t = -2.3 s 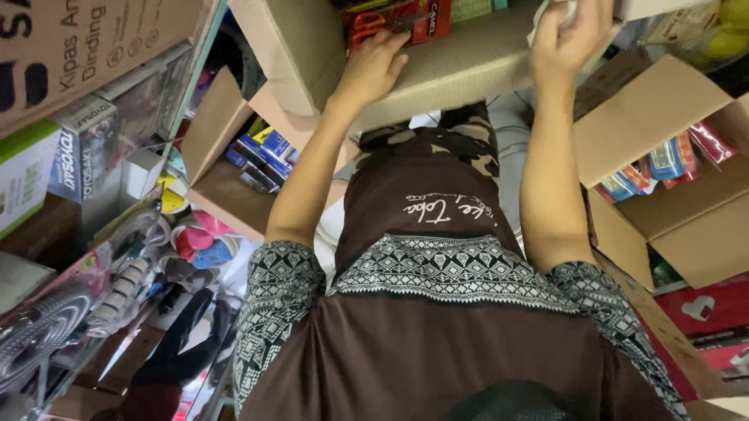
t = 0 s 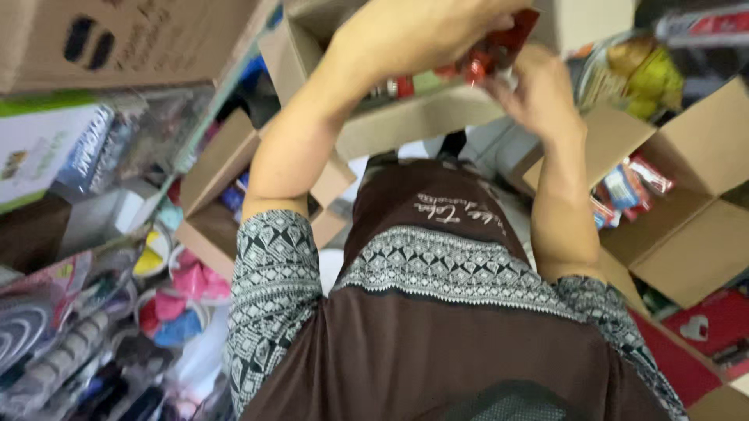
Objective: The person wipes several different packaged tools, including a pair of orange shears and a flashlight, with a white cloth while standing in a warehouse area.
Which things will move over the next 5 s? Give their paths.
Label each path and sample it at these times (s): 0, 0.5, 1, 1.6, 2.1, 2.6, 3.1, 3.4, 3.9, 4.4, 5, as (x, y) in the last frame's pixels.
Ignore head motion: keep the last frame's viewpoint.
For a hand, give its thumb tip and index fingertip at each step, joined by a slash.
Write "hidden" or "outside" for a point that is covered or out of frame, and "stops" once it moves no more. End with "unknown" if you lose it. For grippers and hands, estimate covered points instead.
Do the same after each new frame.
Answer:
Camel orange scissors pack: (494, 49) (491, 55) (468, 67) (475, 68) (478, 78) (480, 58) (489, 117) (480, 88) (484, 55) (500, 32) (499, 40)
white cloth: (506, 80) (523, 128) (593, 115) (526, 118) (519, 42) (483, 123) (561, 16) (700, 19) (515, 126) (474, 140) (509, 165)
left hand: (491, 26)/(504, 12) (440, 40)/(471, 25) (411, 55)/(509, 23) (427, 74)/(478, 56) (463, 98)/(498, 64) (425, 59)/(493, 60) (443, 97)/(520, 91) (425, 70)/(507, 70) (426, 53)/(522, 37) (472, 14)/outside (456, 7)/outside
right hand: (480, 87)/(493, 63) (500, 124)/(492, 106) (590, 108)/(594, 69) (520, 118)/(508, 59) (513, 57)/(542, 4) (493, 123)/(496, 92) (585, 28)/(568, 9) (699, 10)/outside (514, 128)/(514, 95) (478, 168)/(466, 147) (512, 161)/(507, 136)

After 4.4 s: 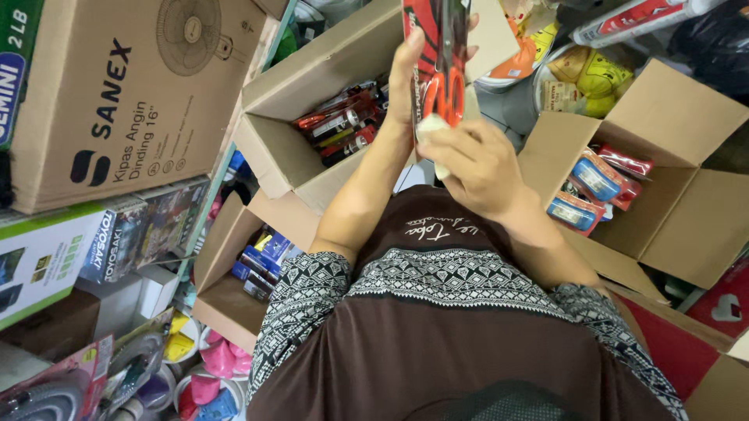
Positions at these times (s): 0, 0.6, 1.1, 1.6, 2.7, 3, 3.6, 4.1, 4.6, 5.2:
Camel orange scissors pack: (440, 47) (435, 53) (438, 57) (409, 43) (412, 40) (487, 85) (634, 82) (649, 40) outside outside
white cloth: (435, 138) (471, 154) (500, 144) (515, 121) (495, 154) (575, 159) (684, 140) outside outside outside
left hand: (412, 35)/(453, 11) (396, 31)/(450, 5) (394, 35)/(461, 8) (363, 18)/outside (394, 32)/(430, 0) (480, 74)/(511, 71) (649, 77)/(678, 24) (746, 26)/outside outside outside
right hand: (445, 163)/(429, 144) (473, 151)/(462, 128) (503, 125)/(496, 110) (515, 116)/(519, 99) (495, 146)/(493, 133) (555, 156)/(577, 122) (670, 116)/(695, 100) outside outside outside

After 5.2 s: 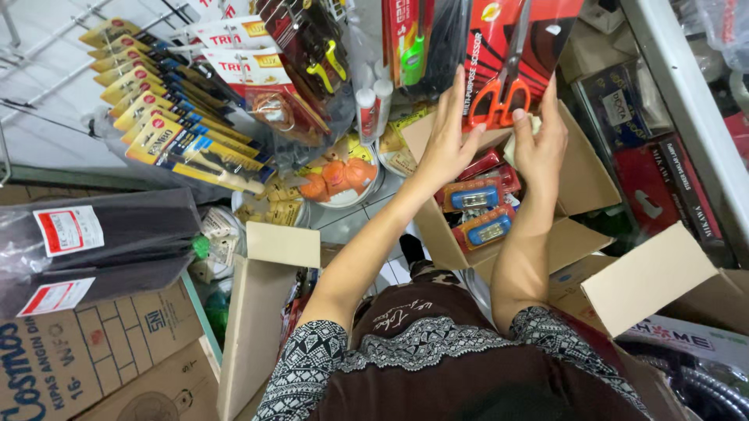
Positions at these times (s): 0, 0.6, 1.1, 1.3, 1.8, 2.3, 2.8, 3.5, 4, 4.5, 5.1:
Camel orange scissors pack: (515, 41) (536, 32) (527, 18) (527, 8) outside outside outside hidden hidden hidden hidden
white cloth: (523, 137) (547, 111) (549, 90) (548, 66) outside (537, 7) (417, 182) (326, 401) (316, 409) (330, 374) (331, 388)
left hand: (482, 126)/(457, 68) (515, 96)/(507, 33) (524, 80)/(504, 15) (527, 65)/outside (527, 6)/outside (522, 67)/(505, 12) (422, 223)/(402, 190) (333, 411)/(308, 397) outside outside outside
right hand: (516, 109)/(551, 72) (548, 80)/(583, 37) (551, 57)/(589, 10) (550, 37)/outside outside outside (432, 168)/(426, 160) (326, 409)/(318, 381) (313, 411)/(304, 393) (325, 372)/(318, 363) (321, 388)/(320, 380)

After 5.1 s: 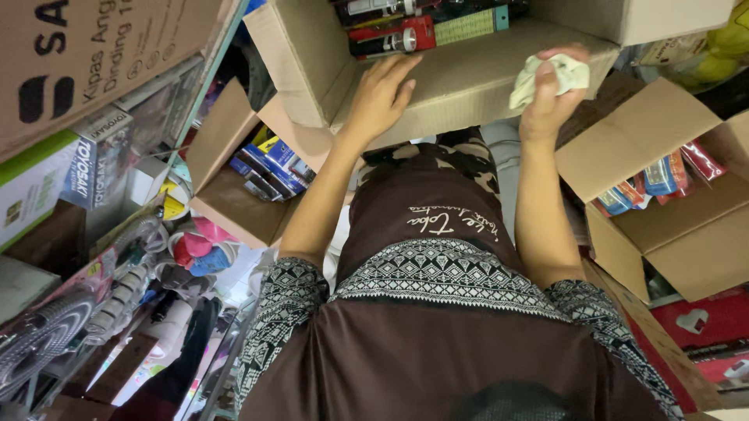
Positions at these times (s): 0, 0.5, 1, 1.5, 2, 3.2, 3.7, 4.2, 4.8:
Camel orange scissors pack: outside outside outside outside (457, 137) (520, 129) (531, 143) (521, 132) (475, 77)
white cloth: (548, 80) (506, 73) (528, 78) (552, 85) (504, 171) (519, 43) (597, 45) (552, 97) (471, 139)
left hand: (411, 82)/(418, 55) (399, 13)/outside outside (430, 9)/outside (423, 70)/outside (464, 15)/outside (465, 10)/outside outside outside
right hand: (544, 65)/(547, 57) (498, 60)/(504, 49) (521, 66)/(528, 55) (543, 73)/(555, 50) (487, 152)/(483, 128) (505, 74)/(524, 33) (592, 66)/(626, 20) (536, 111)/(557, 75) (462, 153)/(469, 117)

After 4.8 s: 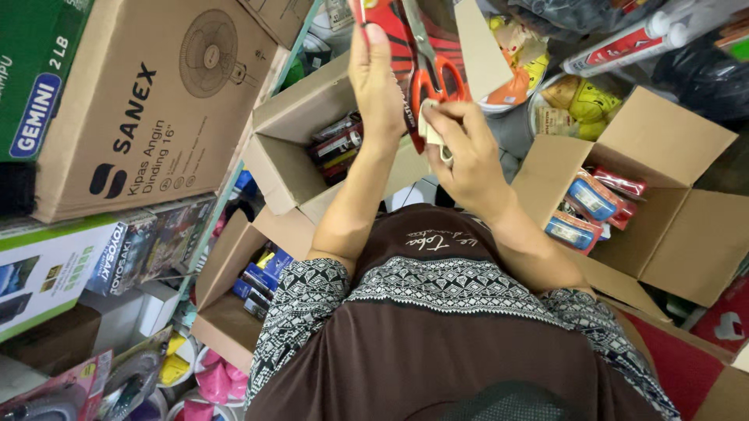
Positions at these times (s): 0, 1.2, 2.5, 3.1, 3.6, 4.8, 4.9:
Camel orange scissors pack: (419, 47) (443, 60) (468, 93) (432, 90) (427, 90) (580, 117) (635, 128)
white cloth: (435, 129) (557, 128) (493, 176) (516, 138) (421, 127) (592, 209) (636, 210)
left hand: (376, 36)/(378, 4) (403, 50)/(416, 27) (426, 73)/(430, 80) (416, 91)/(458, 68) (376, 83)/(440, 68) (613, 114)/(630, 60) (643, 124)/(664, 97)
right hand: (433, 144)/(430, 111) (532, 124)/(537, 110) (479, 154)/(473, 133) (506, 128)/(520, 102) (434, 147)/(417, 125) (602, 178)/(609, 163) (645, 183)/(653, 167)

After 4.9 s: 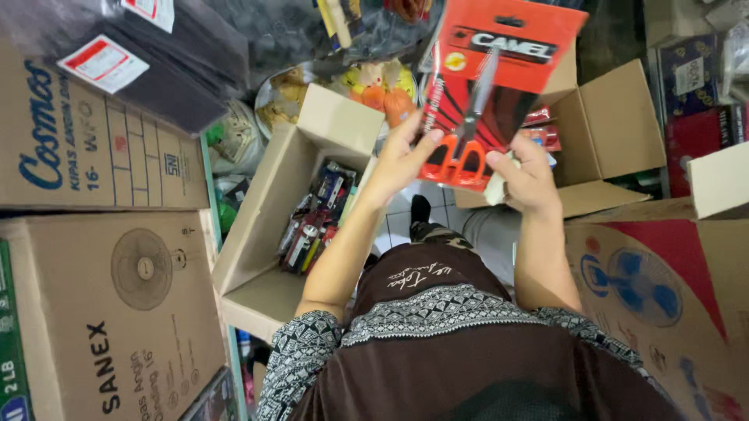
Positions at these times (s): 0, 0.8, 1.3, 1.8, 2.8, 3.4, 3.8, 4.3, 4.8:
Camel orange scissors pack: (487, 94) (541, 19) outside outside outside outside hidden hidden hidden
white cloth: (500, 181) (608, 59) outside outside outside (553, 37) (434, 135) (386, 203) (332, 212)
left hand: (439, 135)/(438, 108) outside outside outside outside (543, 63)/(536, 30) (428, 150)/(419, 124) (390, 214)/(383, 199) (350, 234)/(326, 217)
right hand: (488, 160)/(484, 144) (625, 16)/(617, 24) outside outside outside (584, 20)/(566, 15) (453, 141)/(447, 114) (382, 207)/(380, 190) (326, 210)/(320, 206)

